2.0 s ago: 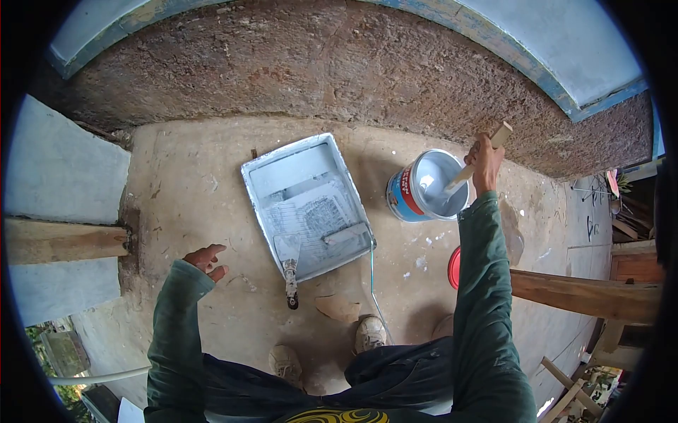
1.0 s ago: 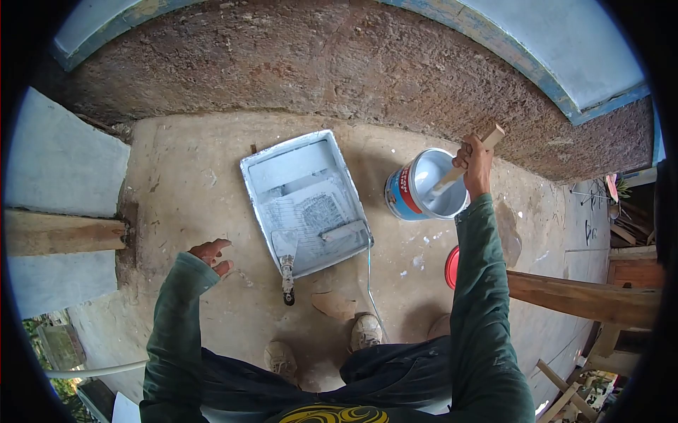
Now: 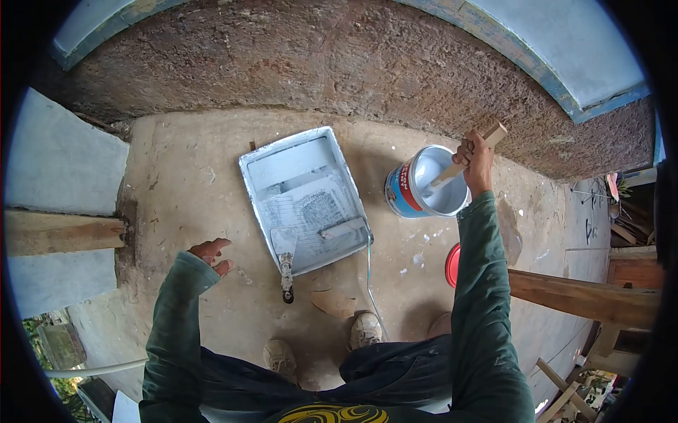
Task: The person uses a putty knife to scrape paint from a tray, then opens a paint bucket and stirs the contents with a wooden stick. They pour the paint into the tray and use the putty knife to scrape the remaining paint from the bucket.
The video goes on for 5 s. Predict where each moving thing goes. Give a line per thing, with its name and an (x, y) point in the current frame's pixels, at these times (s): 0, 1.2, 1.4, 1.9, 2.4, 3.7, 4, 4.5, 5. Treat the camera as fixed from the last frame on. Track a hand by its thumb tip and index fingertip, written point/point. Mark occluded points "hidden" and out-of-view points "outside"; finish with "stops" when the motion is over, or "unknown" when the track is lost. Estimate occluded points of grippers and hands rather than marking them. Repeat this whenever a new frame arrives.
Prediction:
wooden stirring stick: (464, 161) (477, 152) (467, 154) (469, 155) (477, 156) (465, 161) (469, 153) stops

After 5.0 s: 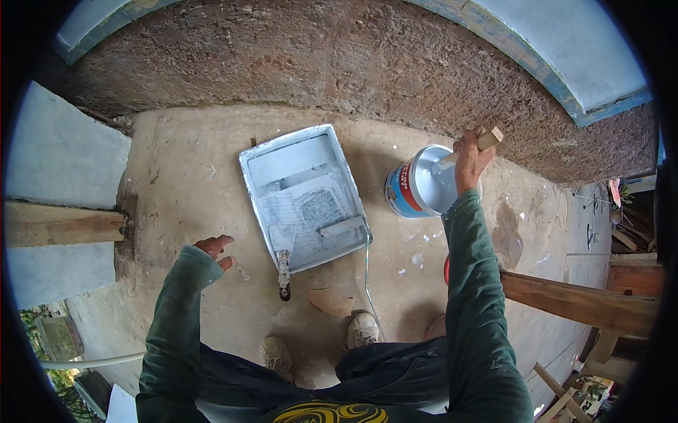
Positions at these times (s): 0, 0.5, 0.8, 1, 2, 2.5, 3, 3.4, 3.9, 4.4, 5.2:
right hand: (468, 128)/(470, 139) (474, 128)/(476, 142) (470, 133)/(473, 143) (475, 130)/(475, 140) (470, 127)/(471, 137) (476, 127)/(478, 139) (472, 128)/(472, 140) (474, 128)/(476, 139) (474, 131)/(475, 141) (477, 131)/(481, 143) (482, 135)/(481, 147)

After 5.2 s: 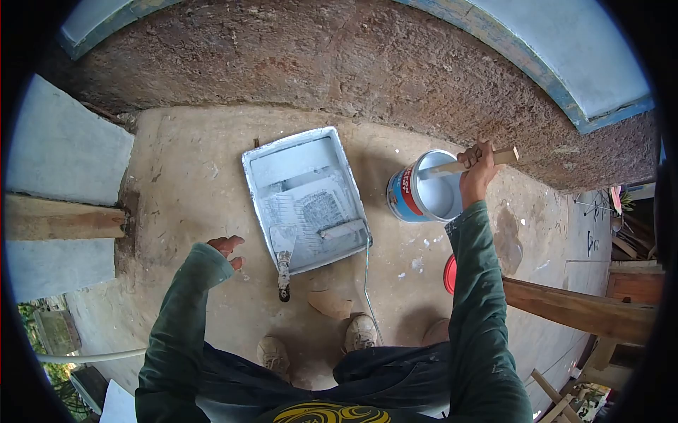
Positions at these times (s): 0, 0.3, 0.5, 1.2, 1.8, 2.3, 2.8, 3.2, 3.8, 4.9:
wooden stirring stick: (469, 164) (483, 159) (464, 160) (478, 159) (488, 159) (477, 164) (472, 170) (488, 187) (481, 195) (494, 189)
blue and red paint bucket: (427, 188) (427, 188) (427, 188) (427, 188) (427, 188) (427, 188) (427, 188) (427, 188) (425, 188) (401, 223)
left hand: (241, 262)/(238, 242) (239, 261)/(236, 241) (242, 261)/(238, 241) (239, 262)/(234, 242) (241, 263)/(236, 243) (241, 260)/(236, 241) (244, 257)/(239, 238) (244, 256)/(242, 234) (247, 252)/(244, 231) (284, 244)/(284, 221)
right hand: (484, 141)/(483, 152) (481, 136)/(483, 146) (471, 138)/(474, 149) (475, 135)/(477, 143) (485, 136)/(488, 148) (482, 138)/(487, 152) (473, 145)/(478, 156) (503, 163)/(496, 167) (482, 182)/(476, 182) (478, 189)/(470, 189)

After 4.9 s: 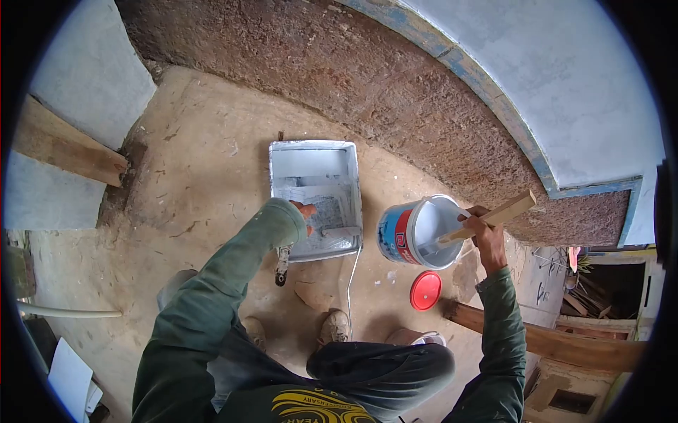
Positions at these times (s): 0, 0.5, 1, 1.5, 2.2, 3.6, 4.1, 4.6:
wooden stirring stick: (482, 223) (487, 254) (414, 204) (388, 166) (372, 146) (369, 133) stops
blue and red paint bucket: (422, 232) (392, 254) (363, 229) (349, 207) (348, 198) (344, 195) (316, 196) (345, 197)
left hand: (309, 232)/(310, 212) (352, 220)/(353, 218) (319, 225)/(329, 222) (312, 217)/(327, 215) (316, 212)/(332, 218) (316, 209)/(331, 216) unknown
right hand: (472, 221)/(465, 220) (469, 255)/(462, 245) (386, 222)/(384, 212) (364, 190)/(365, 181) (355, 166)/(356, 161) (351, 153)/(355, 149) stops

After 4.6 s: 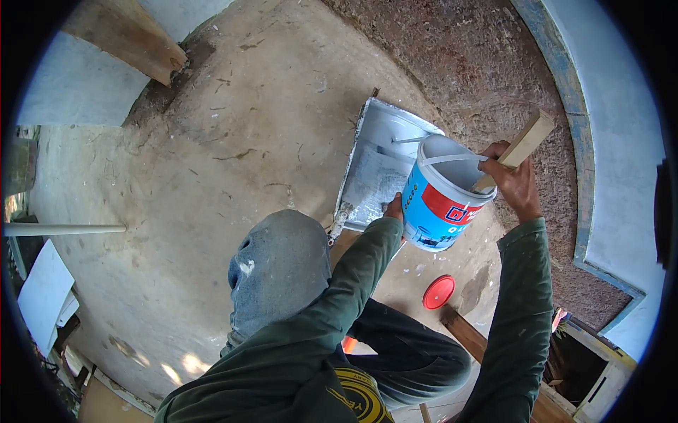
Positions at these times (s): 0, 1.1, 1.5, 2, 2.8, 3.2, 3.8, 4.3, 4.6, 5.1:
wooden stirring stick: (512, 157) (521, 161) (524, 169) (530, 198) (527, 199) (514, 174) (516, 161) (515, 162) (519, 167) (533, 196)
right hand: (488, 166)/(487, 162) (496, 171)/(497, 167) (500, 179)/(500, 174) (506, 198)/(508, 196) (504, 201)/(506, 197) (493, 181)/(494, 175) (493, 171)/(494, 164) (492, 172)/(492, 164) (495, 176)/(497, 170) (510, 196)/(514, 194)

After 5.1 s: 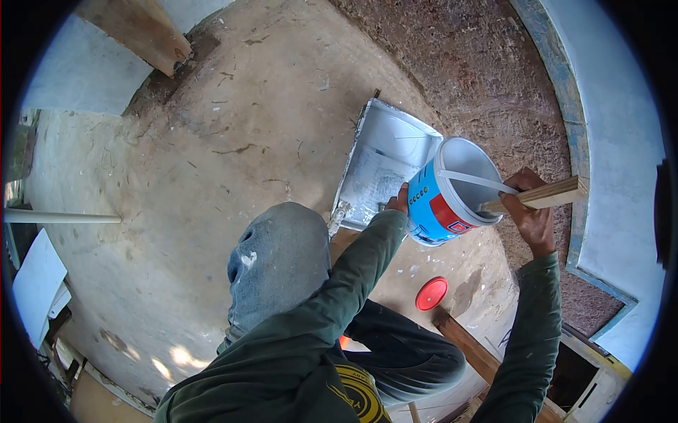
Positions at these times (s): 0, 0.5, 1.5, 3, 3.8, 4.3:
wooden stirring stick: (529, 200) (536, 205) (521, 232) (503, 261) (493, 249) (493, 249)
blue and red paint bucket: (451, 192) (454, 194) (446, 212) (470, 245) (456, 244) (456, 244)
left hand: (404, 182)/(400, 200) (403, 180)/(395, 199) (404, 180)/(392, 198) (181, 112)/(188, 109) (183, 164)/(176, 155) (182, 157)/(174, 146)
right hand: (508, 199)/(512, 197) (516, 205)/(519, 202) (509, 228)/(511, 224) (507, 252)/(508, 255) (461, 285)/(468, 290) (421, 308)/(417, 314)

